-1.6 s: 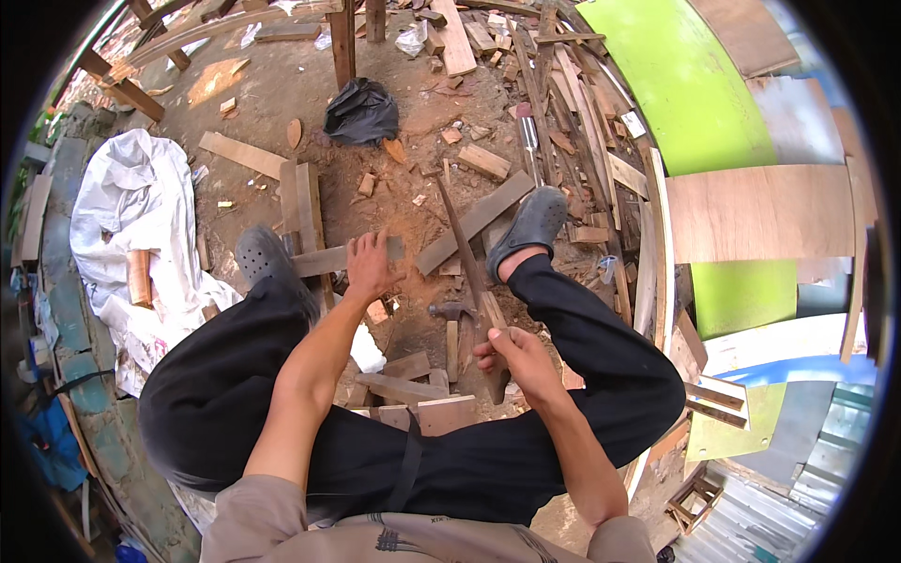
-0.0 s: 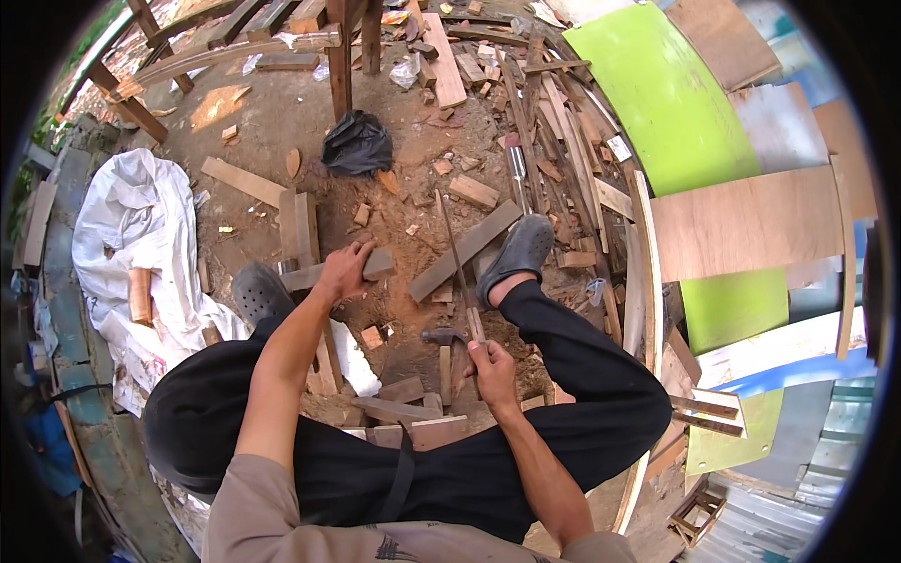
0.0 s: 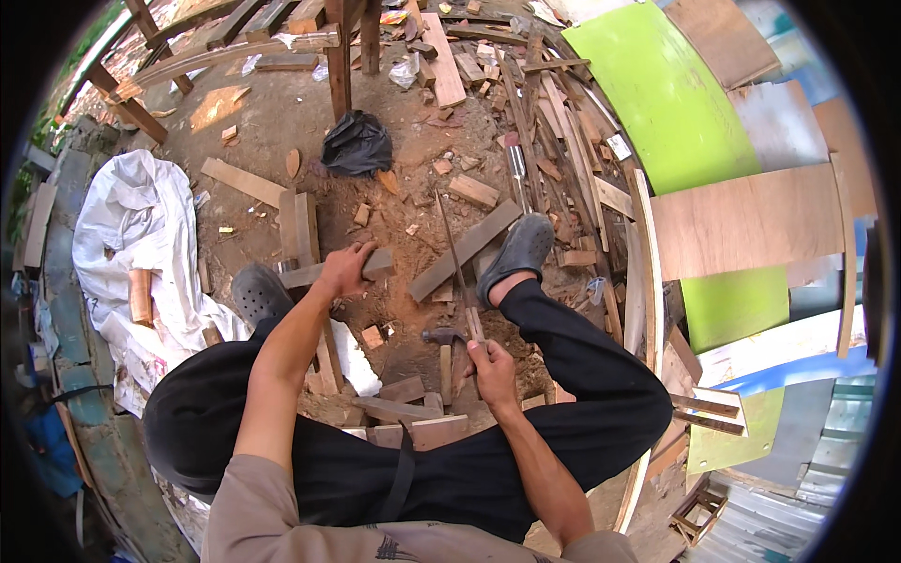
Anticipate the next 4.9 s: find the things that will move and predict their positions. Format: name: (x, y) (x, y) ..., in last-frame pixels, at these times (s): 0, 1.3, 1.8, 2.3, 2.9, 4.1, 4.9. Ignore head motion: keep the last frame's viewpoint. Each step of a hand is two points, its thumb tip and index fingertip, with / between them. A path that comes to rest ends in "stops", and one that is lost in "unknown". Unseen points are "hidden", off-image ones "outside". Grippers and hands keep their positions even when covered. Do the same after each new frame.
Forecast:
hand saw with wooden handle: (466, 289) (487, 306) (475, 268) (437, 306) (443, 304) (450, 286) (426, 295)
short brown wooden plank: (335, 270) (351, 242) (407, 258) (399, 282) (400, 281) (383, 267) (389, 250)
left hand: (372, 284)/(374, 242) (397, 227)/(391, 202) (436, 223)/(420, 207) (434, 267)/(421, 251) (438, 252)/(420, 240) (409, 242)/(399, 222) (420, 243)/(380, 204)
right hand: (471, 341)/(469, 358) (491, 339)/(488, 355) (505, 366)/(510, 370) (468, 384)/(483, 393) (471, 396)/(487, 407) (461, 372)/(480, 386) (463, 381)/(484, 391)

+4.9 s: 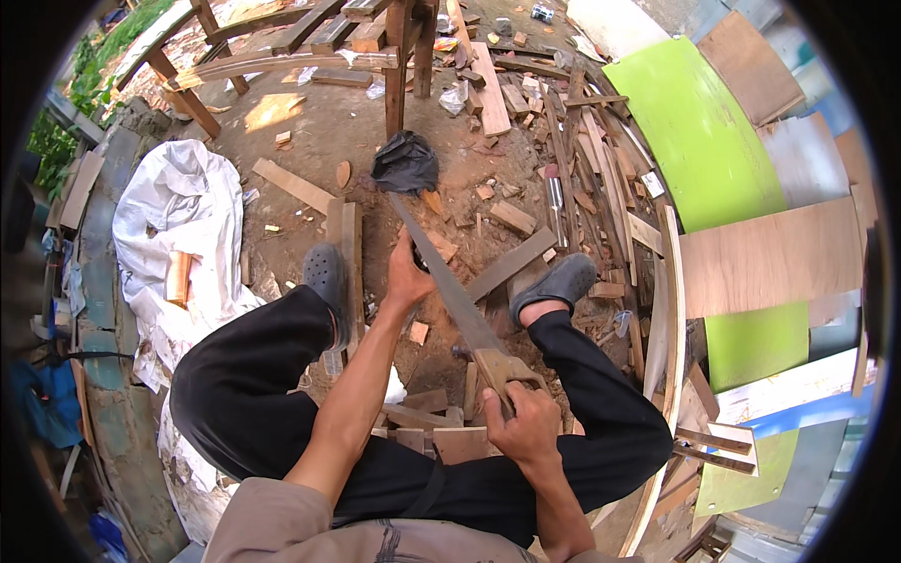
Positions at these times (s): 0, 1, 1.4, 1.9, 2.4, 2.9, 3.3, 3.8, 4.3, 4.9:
hand saw with wooden handle: (462, 310) (455, 314) (455, 309) (437, 274) (478, 286) (477, 303) (465, 316) (473, 318) (468, 320) (448, 305)
short brown wooden plank: (429, 267) (424, 264) (417, 278) (424, 285) (422, 267) (421, 268) (423, 284) (427, 295) (430, 299) (417, 299)
left hand: (459, 264)/(425, 224) (449, 273)/(434, 246) (445, 273)/(430, 248) (445, 274)/(429, 254) (447, 265)/(427, 238) (446, 253)/(416, 228) (459, 259)/(433, 240) (453, 268)/(438, 255) (456, 285)/(442, 270) (446, 282)/(433, 263)
right hand: (488, 392)/(507, 404) (473, 379)/(491, 389) (475, 377)/(490, 380) (460, 346)/(476, 352) (487, 339)/(501, 352) (496, 382)/(512, 395) (489, 400)/(507, 415) (498, 403)/(516, 416) (488, 385)/(505, 398) (474, 369)/(493, 384)

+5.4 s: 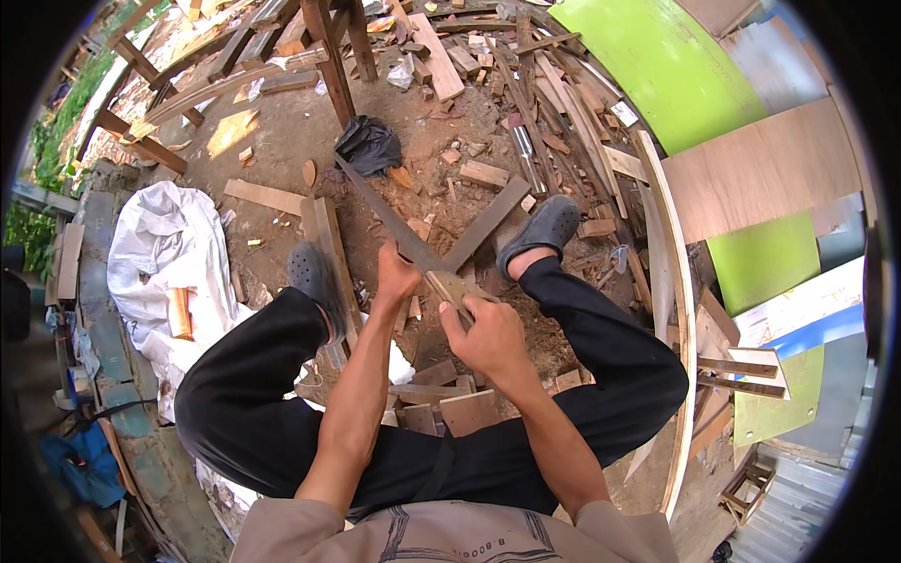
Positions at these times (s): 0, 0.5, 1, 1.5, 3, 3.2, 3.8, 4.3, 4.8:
hand saw with wooden handle: (412, 246) (423, 296) (429, 296) (406, 265) (488, 261) (495, 264) (491, 240) (483, 251) (482, 266)
short brown wooden plank: (408, 279) (387, 269) (394, 265) (398, 243) (401, 260) (398, 262) (376, 285) (351, 304) (342, 316)
left hand: (432, 264)/(418, 247) (413, 235)/(382, 224) (425, 242)/(390, 226) (418, 245)/(392, 230) (434, 247)/(403, 224) (425, 238)/(401, 225) (314, 217)/(329, 223) (310, 264)/(268, 275) (283, 277)/(252, 320)
right hand: (445, 321)/(471, 335) (457, 391)/(471, 368) (464, 386)/(463, 336) (435, 342)/(432, 295) (501, 290)/(500, 249) (510, 288)/(512, 254) (491, 260)/(492, 230) (484, 269)/(485, 237) (478, 278)/(471, 261)

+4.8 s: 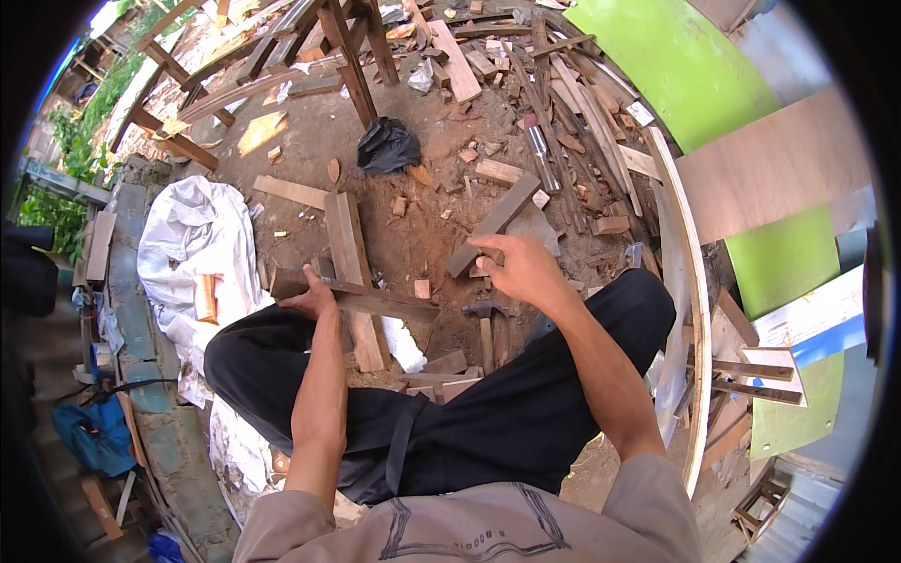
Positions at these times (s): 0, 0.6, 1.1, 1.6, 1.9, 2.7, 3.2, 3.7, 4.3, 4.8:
hand saw with wooden handle: (486, 249) (485, 243) (432, 251) (448, 288) (462, 305) (541, 216) (551, 234) (529, 221) (535, 224) (438, 207)
short brown wooden plank: (359, 298) (405, 267) (405, 295) (405, 318) (418, 332) (393, 317) (407, 304) stops
short brown wooden plank: (496, 222) (496, 222) (496, 222) (496, 222) (496, 222) (496, 222) (496, 222) (506, 210) (460, 232) (367, 187)
left hand: (307, 262)/(276, 302) (316, 262)/(331, 267) (350, 282)/(363, 288) (363, 297)/(378, 305) (365, 302)/(377, 310) (346, 289)/(311, 320) (443, 283)/(421, 261) (484, 267)/(464, 242) (461, 235)/(476, 255) (384, 178)/(414, 193)
right hand: (481, 260)/(477, 245) (487, 241)/(482, 235) (456, 272)/(450, 269) (437, 298)/(433, 298) (447, 312)/(453, 315) (534, 234)/(536, 229) (537, 240)/(543, 237) (520, 263)/(523, 259) (525, 252)/(525, 239) (416, 282)/(439, 237)

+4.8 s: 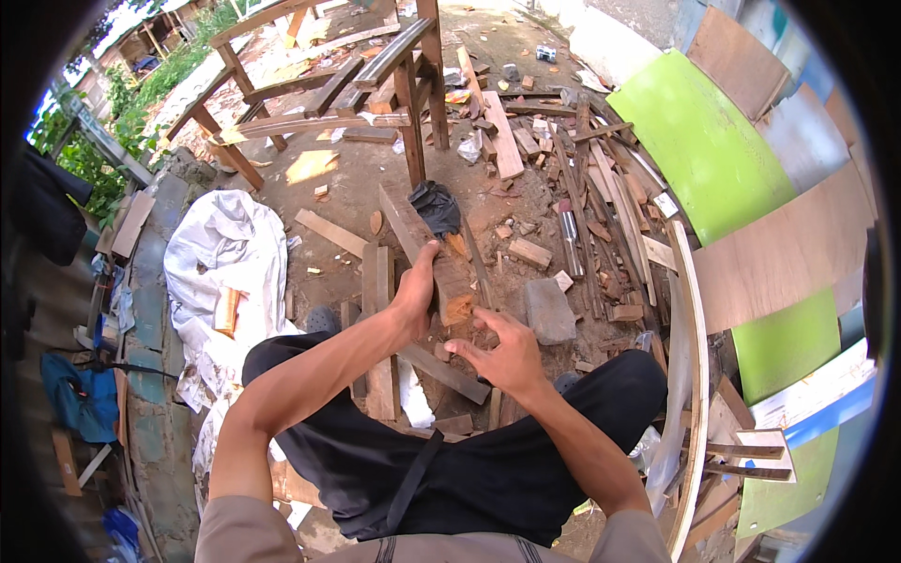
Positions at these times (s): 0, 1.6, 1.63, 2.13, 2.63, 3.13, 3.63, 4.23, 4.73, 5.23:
hand saw with wooden handle: (481, 281) (490, 274) (490, 274) (438, 300) (432, 309) (428, 310) (427, 326) (411, 320) (402, 300) (410, 285)
short brown wooden plank: (427, 253) (409, 323) (406, 320) (358, 294) (357, 303) (370, 309) (359, 309) (351, 306) (359, 303) (374, 306)
left hand: (435, 245)/(457, 263) (468, 337)/(461, 307) (462, 328)/(452, 298) (407, 276)/(393, 251) (397, 268)/(383, 252) (412, 295)/(409, 267) (416, 301)/(414, 277) (410, 294)/(406, 272) (408, 284)/(401, 266) (418, 285)/(409, 261)
right hand: (452, 345)/(477, 309) (495, 334)/(512, 291) (498, 333)/(515, 289) (497, 377)/(488, 342) (493, 393)/(483, 354) (486, 405)/(472, 363) (481, 414)/(470, 367) (466, 409)/(454, 360) (441, 399)/(435, 345) (437, 384)/(435, 329)

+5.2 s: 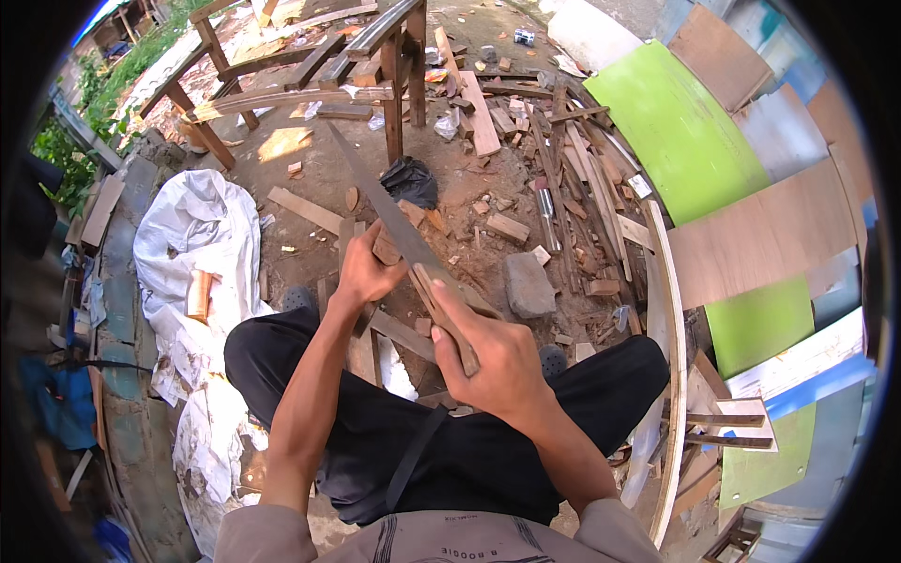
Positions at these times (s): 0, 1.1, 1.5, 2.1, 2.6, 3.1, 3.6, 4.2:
hand saw with wooden handle: (411, 246) (441, 278) (444, 287) (398, 280) (393, 259) (400, 256) (469, 271) (460, 277)
short brown wooden plank: (381, 265) (368, 284) (361, 291) (349, 263) (365, 249) (374, 248) (373, 254) (364, 295)
left hand: (403, 255)/(394, 231) (381, 262)/(388, 242) (363, 264)/(377, 244) (373, 239)/(352, 219) (383, 243)/(357, 223) (388, 252)/(364, 228) (394, 266)/(382, 242) (376, 282)/(389, 261)
right hand: (440, 349)/(438, 291) (518, 374)/(509, 326) (538, 384)/(522, 334) (456, 397)/(447, 335) (426, 359)/(428, 300) (418, 345)/(425, 293) (474, 290)/(475, 265) (520, 331)/(512, 301)

